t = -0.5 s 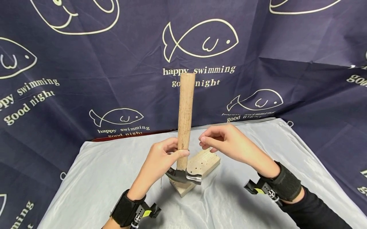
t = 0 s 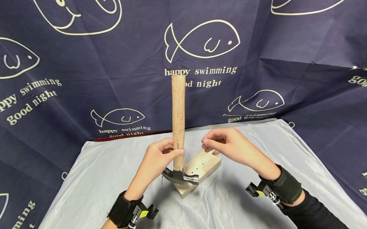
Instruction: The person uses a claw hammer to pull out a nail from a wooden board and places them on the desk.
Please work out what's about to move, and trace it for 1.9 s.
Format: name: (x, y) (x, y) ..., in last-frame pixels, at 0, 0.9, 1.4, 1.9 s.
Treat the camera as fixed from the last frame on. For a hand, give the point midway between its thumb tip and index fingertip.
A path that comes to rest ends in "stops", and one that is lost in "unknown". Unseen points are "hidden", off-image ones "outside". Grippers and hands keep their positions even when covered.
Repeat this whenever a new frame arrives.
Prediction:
claw hammer with wooden handle: (178, 139) (161, 153) (153, 161) (147, 168)
left hand: (181, 150) (162, 156) (155, 162) (149, 168)
right hand: (202, 145) (208, 147) (209, 146) (218, 144)

